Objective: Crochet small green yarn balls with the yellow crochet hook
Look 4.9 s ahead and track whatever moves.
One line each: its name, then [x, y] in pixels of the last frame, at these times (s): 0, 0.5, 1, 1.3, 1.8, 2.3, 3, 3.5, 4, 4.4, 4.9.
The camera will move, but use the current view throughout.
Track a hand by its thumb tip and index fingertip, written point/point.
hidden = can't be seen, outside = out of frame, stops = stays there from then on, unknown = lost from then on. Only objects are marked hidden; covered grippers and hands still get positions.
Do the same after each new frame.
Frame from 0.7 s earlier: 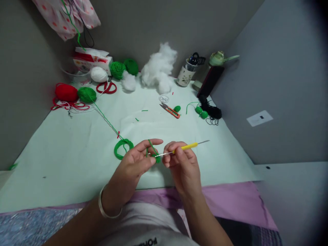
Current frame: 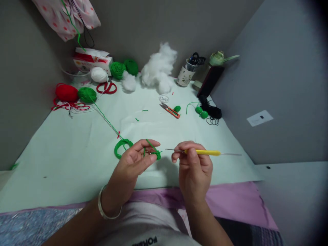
yellow crochet hook: [203, 152] [201, 157] [196, 154] [189, 155] [192, 149] [197, 155] [186, 154] [187, 149] [195, 150] [194, 150] [189, 155]
left hand: [158, 152]/[159, 145] [159, 152]/[159, 144] [159, 153]/[159, 142] [160, 156]/[153, 131] [160, 155]/[151, 132] [158, 152]/[155, 135] [160, 153]/[160, 140] [158, 152]/[160, 143] [154, 148]/[157, 146] [155, 150]/[158, 147] [162, 155]/[159, 137]
right hand: [190, 148]/[182, 150] [184, 153]/[176, 155] [182, 150]/[174, 154] [176, 153]/[168, 155] [181, 148]/[172, 153] [177, 153]/[169, 152] [173, 149]/[167, 150] [174, 146]/[167, 148] [181, 146]/[173, 148] [180, 147]/[173, 148] [174, 151]/[166, 152]

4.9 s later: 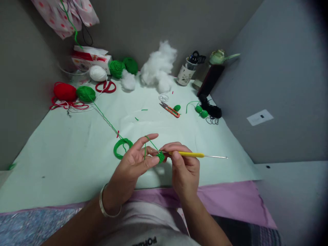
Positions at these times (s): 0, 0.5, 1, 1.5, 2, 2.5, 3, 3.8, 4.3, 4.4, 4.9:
yellow crochet hook: [189, 154] [189, 146] [170, 186] [186, 165] [187, 155] [193, 163] [191, 150] [186, 148] [179, 182] [168, 185] [178, 178]
small green crochet piece: [161, 157] [158, 157] [156, 154] [156, 153] [158, 155] [152, 154] [154, 152] [157, 153] [153, 153] [157, 153] [154, 152]
left hand: [161, 154]/[159, 136] [157, 154]/[156, 136] [156, 156]/[152, 137] [158, 151]/[156, 135] [158, 152]/[158, 139] [154, 155]/[154, 141] [155, 150]/[157, 137] [157, 152]/[158, 141] [154, 153]/[152, 138] [157, 152]/[154, 137] [159, 152]/[157, 138]
right hand: [173, 151]/[166, 151] [179, 145]/[171, 150] [159, 165]/[152, 159] [164, 157]/[158, 152] [171, 150]/[163, 151] [172, 158]/[162, 156] [176, 149]/[167, 150] [172, 146]/[165, 148] [162, 163]/[153, 158] [162, 163]/[152, 158] [163, 160]/[155, 154]

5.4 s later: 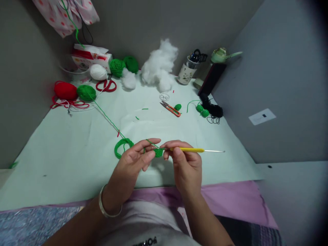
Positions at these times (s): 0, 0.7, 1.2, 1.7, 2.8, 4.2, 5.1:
yellow crochet hook: [189, 150] [180, 182] [190, 152] [194, 150] [192, 149] [189, 193] [190, 154]
small green crochet piece: [158, 153] [154, 153] [158, 155] [152, 151] [154, 156] [153, 154] [158, 157]
coil of green yarn: [124, 148] [124, 148] [124, 153] [123, 153] [123, 154] [122, 153] [119, 161]
left hand: [158, 151]/[160, 142] [157, 153]/[155, 140] [158, 153]/[159, 141] [152, 150]/[159, 142] [157, 154]/[157, 139] [155, 157]/[152, 139] [158, 155]/[160, 139]
right hand: [172, 147]/[165, 147] [162, 163]/[152, 158] [176, 149]/[166, 149] [178, 149]/[170, 149] [176, 151]/[169, 153] [166, 170]/[157, 165] [175, 152]/[168, 154]

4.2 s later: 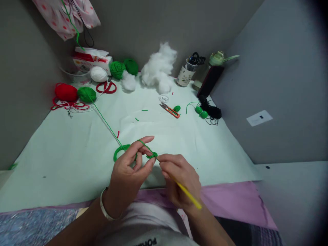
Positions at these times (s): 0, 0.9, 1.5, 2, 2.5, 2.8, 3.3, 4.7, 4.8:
yellow crochet hook: [188, 193] [189, 155] [184, 155] [193, 154] [196, 154] [183, 169] [187, 156] [191, 151] [193, 161]
coil of green yarn: [122, 154] [120, 161] [120, 161] [137, 162] hidden hidden hidden hidden [139, 160]
left hand: [154, 158]/[152, 140] [158, 156]/[159, 140] [158, 154]/[159, 142] [155, 157]/[156, 144] [156, 152]/[158, 141] [160, 153]/[159, 139] [160, 153]/[160, 140] [156, 154]/[157, 144] [156, 155]/[156, 144]
right hand: [165, 171]/[157, 166] [174, 153]/[167, 155] [171, 151]/[163, 152] [174, 154]/[166, 156] [176, 152]/[168, 153] [164, 159]/[158, 154] [170, 152]/[164, 152] [177, 150]/[168, 153] [172, 158]/[164, 156]

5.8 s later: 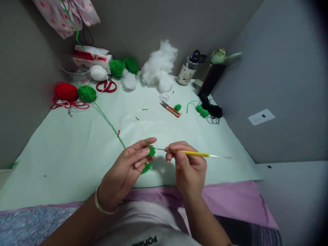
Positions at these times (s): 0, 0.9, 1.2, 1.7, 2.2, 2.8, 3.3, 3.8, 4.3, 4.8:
yellow crochet hook: [193, 154] [195, 156] [180, 191] [188, 157] [188, 164] [186, 156] [191, 150] [194, 160] [189, 160] [183, 149]
small green crochet piece: [152, 152] [154, 156] [153, 154] [157, 156] [151, 153] [157, 156] [153, 155] [151, 152] [156, 155] [155, 155]
coil of green yarn: [146, 167] [140, 159] [137, 160] [142, 163] [148, 166] [143, 159] [144, 160] [147, 168] [144, 171] [142, 158]
left hand: [153, 148]/[157, 140] [154, 155]/[156, 143] [154, 156]/[155, 142] [158, 154]/[159, 140] [154, 149]/[156, 141] [158, 154]/[158, 142] [153, 154]/[156, 143] [154, 149]/[158, 138] [158, 152]/[159, 136] [159, 154]/[156, 133]
right hand: [173, 152]/[167, 150] [176, 154]/[166, 156] [160, 166]/[152, 160] [171, 152]/[163, 152] [167, 157]/[160, 152] [169, 151]/[162, 151] [176, 149]/[167, 151] [172, 154]/[165, 152] [170, 155]/[163, 154] [170, 149]/[163, 150]

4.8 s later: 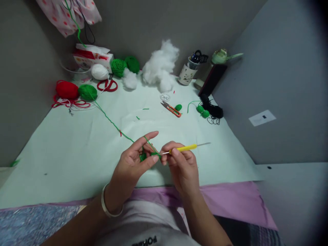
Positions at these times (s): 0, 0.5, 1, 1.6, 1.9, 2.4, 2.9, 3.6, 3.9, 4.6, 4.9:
yellow crochet hook: [184, 149] [166, 182] [193, 155] [187, 145] [193, 150] [168, 188] [188, 158] [185, 148] [189, 147] [168, 186] [188, 154]
small green crochet piece: [156, 155] [156, 150] [149, 149] [156, 157] [154, 156] [158, 154] [154, 153] [156, 154] [155, 156] [158, 154] [157, 156]
coil of green yarn: [143, 158] [144, 170] [148, 162] [142, 156] [140, 157] hidden hidden [133, 146] stops
left hand: [160, 154]/[158, 133] [156, 149]/[155, 135] [154, 146]/[156, 136] [154, 154]/[159, 142] [154, 154]/[158, 142] [156, 153]/[153, 135] [157, 153]/[157, 139] [155, 151]/[159, 143] [154, 152]/[158, 143] [156, 154]/[155, 138] [157, 153]/[159, 140]
right hand: [172, 149]/[165, 150] [158, 159]/[150, 152] [171, 152]/[164, 149] [176, 144]/[168, 150] [176, 150]/[166, 153] [159, 164]/[150, 157] [166, 155]/[158, 152] [172, 147]/[165, 148] [177, 146]/[168, 151] [160, 163]/[151, 156] [172, 151]/[165, 151]

